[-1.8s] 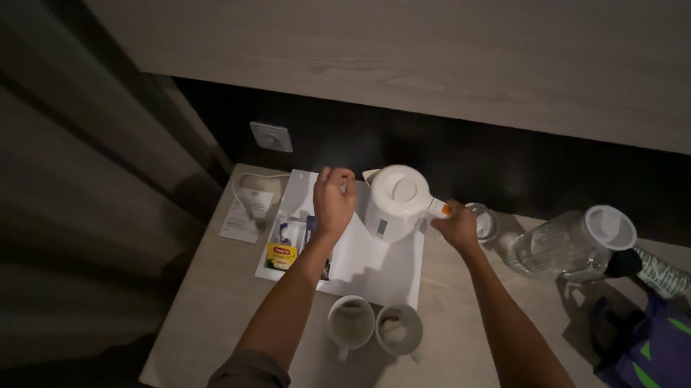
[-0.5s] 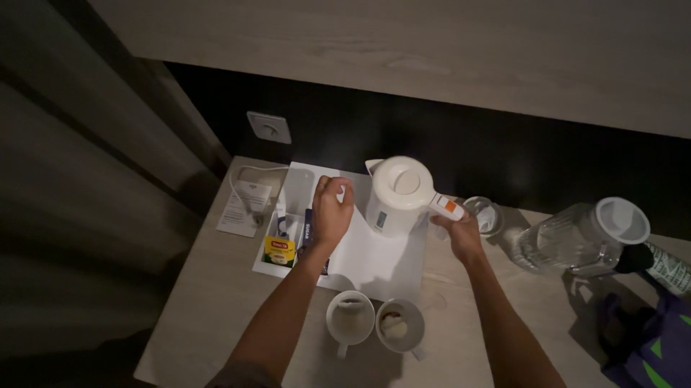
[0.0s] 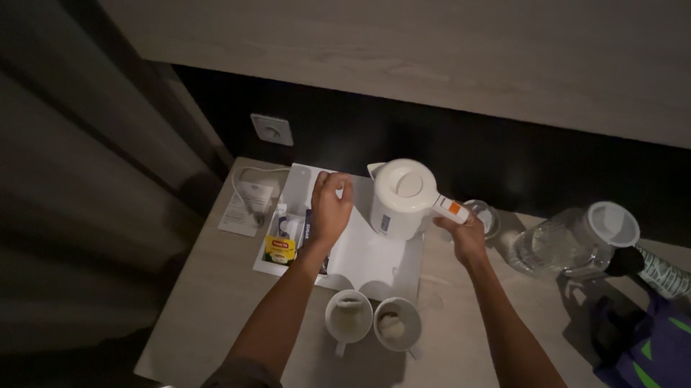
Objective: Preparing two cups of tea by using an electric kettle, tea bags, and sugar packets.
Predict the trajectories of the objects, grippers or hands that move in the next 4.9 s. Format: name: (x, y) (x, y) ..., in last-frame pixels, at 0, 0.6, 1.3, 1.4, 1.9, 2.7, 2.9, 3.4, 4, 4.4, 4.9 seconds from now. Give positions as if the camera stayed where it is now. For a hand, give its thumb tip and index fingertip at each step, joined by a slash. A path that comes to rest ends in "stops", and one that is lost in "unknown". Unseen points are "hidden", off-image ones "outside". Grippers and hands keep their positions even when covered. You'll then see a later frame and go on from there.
white electric kettle: (403, 198) (438, 201) (452, 209) (455, 213) (475, 226) (518, 289) (527, 310) (528, 348) (496, 377) (489, 370) (479, 355)
left hand: (348, 182)/(348, 180) (363, 189)/(361, 188) (367, 200)/(366, 198) (368, 204)/(368, 201) (372, 217)/(372, 215) (380, 273)/(380, 271) (379, 299)/(377, 297) (374, 335)/(372, 330) (365, 355)/(361, 353) (358, 340)/(354, 339) (355, 323)/(350, 323)
right hand: (437, 223)/(442, 211) (473, 232)/(477, 219) (489, 241)/(493, 228) (492, 247)/(494, 233) (513, 264)/(521, 246) (565, 346)/(576, 326) (574, 374)/(588, 348) outside outside outside outside/(537, 378)

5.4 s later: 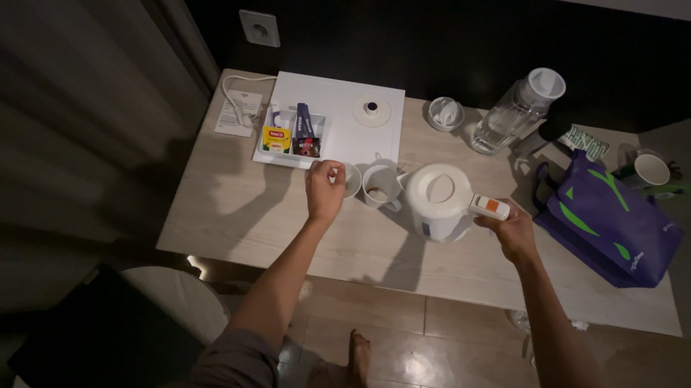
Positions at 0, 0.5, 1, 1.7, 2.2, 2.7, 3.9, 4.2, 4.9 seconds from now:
right hand: (476, 221)/(482, 208) (475, 221)/(480, 208) (474, 220)/(479, 208) (473, 218)/(479, 204) (475, 215)/(480, 200) (474, 213)/(479, 197) (472, 213)/(479, 192) stops

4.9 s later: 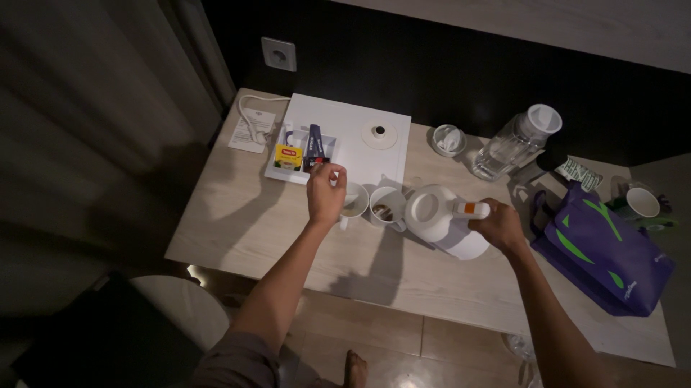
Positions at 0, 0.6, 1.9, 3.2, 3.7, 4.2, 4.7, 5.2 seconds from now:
white electric kettle: (443, 221) (445, 220) (443, 227) (424, 224) (410, 227) stops
left hand: (343, 172)/(341, 172) (342, 172)/(340, 172) (341, 170)/(339, 170) (327, 170)/(326, 168) (321, 170)/(317, 171) (312, 174)/(310, 173) stops
right hand: (471, 227)/(475, 207) (471, 227)/(476, 209) (469, 231)/(475, 213) (454, 224)/(456, 210) (436, 222)/(444, 213) (428, 217)/(437, 198) stops

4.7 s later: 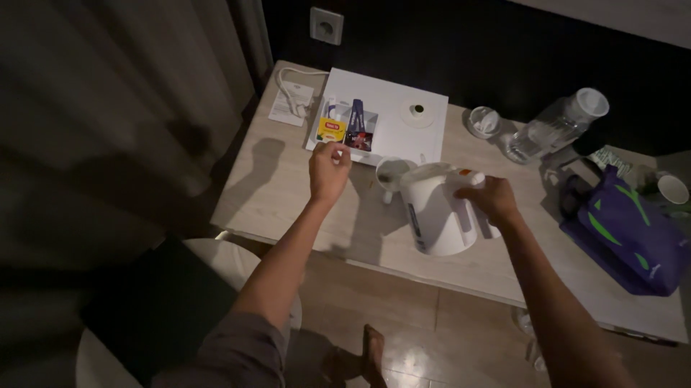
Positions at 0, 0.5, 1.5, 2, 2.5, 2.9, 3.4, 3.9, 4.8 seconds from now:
right hand: (458, 195)/(463, 178) (459, 196)/(467, 180) (456, 200)/(465, 190) (458, 194)/(463, 180) (457, 190)/(460, 169) stops

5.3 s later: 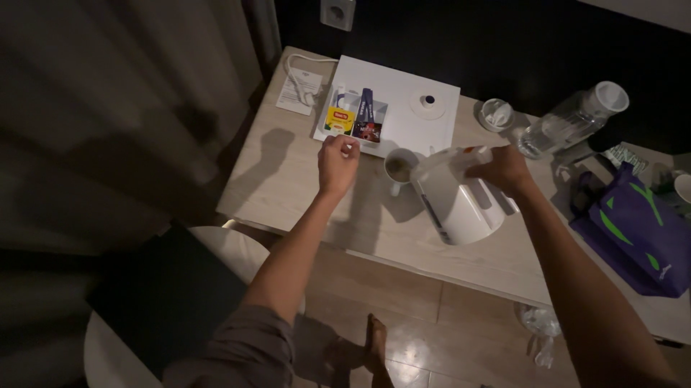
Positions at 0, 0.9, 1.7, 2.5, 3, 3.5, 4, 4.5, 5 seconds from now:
white electric kettle: (457, 195) (457, 196) (458, 198) (456, 199) (458, 198) (454, 202) (472, 210) (518, 202) (536, 128)
left hand: (355, 144)/(353, 144) (357, 142)/(354, 141) (358, 143)/(354, 143) (359, 143)/(356, 143) (360, 145)/(358, 144) (363, 144)/(361, 144) (397, 156)/(395, 156) (427, 161)/(423, 160) (439, 121)/(436, 118)
right hand: (467, 176)/(470, 153) (467, 178)/(474, 163) (464, 179)/(466, 157) (464, 179)/(468, 159) (464, 181)/(474, 168) (472, 186)/(479, 169) (520, 222)/(520, 207) (566, 226)/(572, 212) (577, 155)/(584, 144)

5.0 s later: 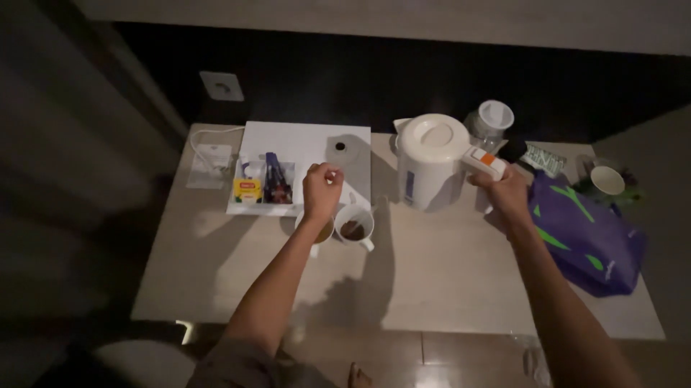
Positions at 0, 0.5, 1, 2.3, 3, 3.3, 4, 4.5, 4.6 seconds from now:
white electric kettle: (432, 161) (374, 134) (350, 127) (346, 129) (356, 132) (352, 130) stops
left hand: (339, 173)/(336, 170) (320, 154)/(318, 152) (311, 147)/(309, 144) (318, 149)/(316, 146) (322, 148)/(319, 145) (321, 150)/(320, 146) (328, 141)/(327, 137) (327, 145)/(325, 147) (327, 147)/(325, 149)
right hand: (473, 181)/(479, 166) (408, 151)/(413, 136) (383, 142)/(388, 130) (383, 143)/(385, 133) (393, 145)/(395, 137) (387, 148)/(390, 140) (386, 146)/(388, 139) (388, 146)/(395, 134) (389, 143)/(401, 125)

